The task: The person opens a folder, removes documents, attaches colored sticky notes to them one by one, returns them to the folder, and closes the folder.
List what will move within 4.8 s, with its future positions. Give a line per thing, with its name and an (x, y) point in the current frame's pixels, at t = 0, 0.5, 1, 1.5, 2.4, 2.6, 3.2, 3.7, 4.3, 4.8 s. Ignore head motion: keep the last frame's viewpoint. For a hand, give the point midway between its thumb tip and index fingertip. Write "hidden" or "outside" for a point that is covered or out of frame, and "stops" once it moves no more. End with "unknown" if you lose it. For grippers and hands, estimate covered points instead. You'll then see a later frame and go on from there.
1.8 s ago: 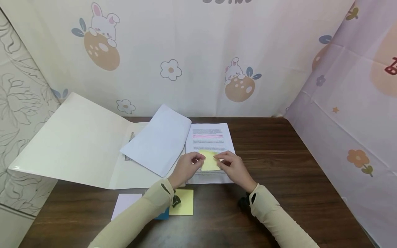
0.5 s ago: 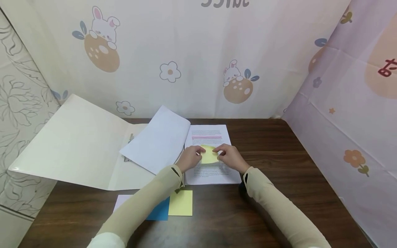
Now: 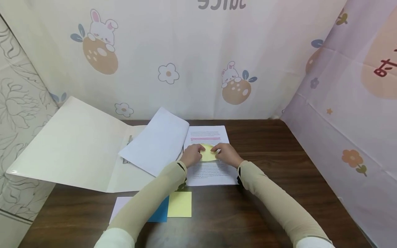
right hand: (221, 155) (220, 157) (213, 154) (212, 153) (216, 153) (213, 153) (215, 155) (216, 158) (231, 159) (232, 158)

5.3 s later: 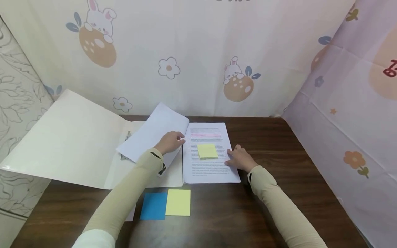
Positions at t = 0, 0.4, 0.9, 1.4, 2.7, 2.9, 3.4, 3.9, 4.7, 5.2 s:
left hand: (190, 140) (175, 138) (160, 137) (152, 139) (149, 135) (149, 134) (153, 137) (162, 130) (196, 161) (195, 162)

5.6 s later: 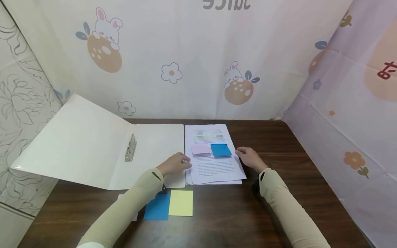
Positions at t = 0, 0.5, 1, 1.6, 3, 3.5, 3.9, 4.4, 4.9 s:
left hand: (196, 164) (197, 157) (194, 154) (194, 154) (193, 153) (192, 155) (189, 155) (182, 155) (166, 143)
right hand: (243, 151) (238, 155) (238, 154) (239, 157) (235, 154) stops

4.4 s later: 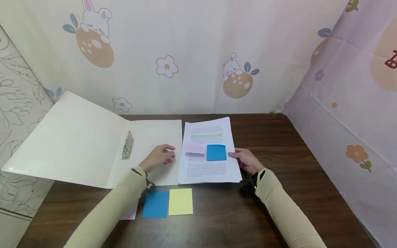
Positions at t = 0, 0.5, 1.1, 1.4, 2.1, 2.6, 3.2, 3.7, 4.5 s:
stack of printed documents: (208, 149) (208, 151) (207, 152) (207, 152) (208, 151) (206, 151) (202, 152) (199, 152) (198, 154)
white folder with metal clip: (120, 149) (120, 149) (120, 149) (118, 149) (121, 150) (138, 151) (159, 152) (162, 153) (163, 155)
left hand: (180, 152) (163, 140) (141, 133) (133, 138) (134, 146) (152, 144) (174, 149) (177, 149) (177, 137)
right hand: (235, 152) (234, 152) (234, 153) (233, 153) (234, 152) (232, 152) (230, 151) (226, 152) (224, 154)

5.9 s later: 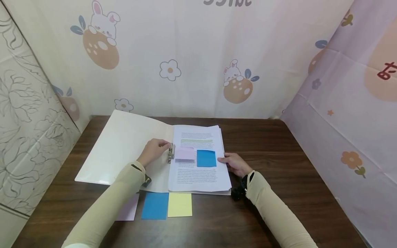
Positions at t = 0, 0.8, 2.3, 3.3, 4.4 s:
left hand: (175, 145) (172, 160) (173, 164) (171, 164) (124, 148)

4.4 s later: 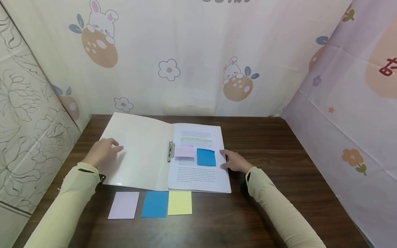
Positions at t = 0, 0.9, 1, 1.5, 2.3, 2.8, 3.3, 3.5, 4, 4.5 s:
white folder with metal clip: (164, 154) (164, 153) (164, 153) (164, 153) (163, 154) (164, 154) (165, 152) (165, 153) (179, 152) (191, 152)
left hand: (123, 147) (102, 141) (99, 141) (95, 137) (111, 136) (123, 136) (147, 144) (158, 152) (169, 165) (172, 174)

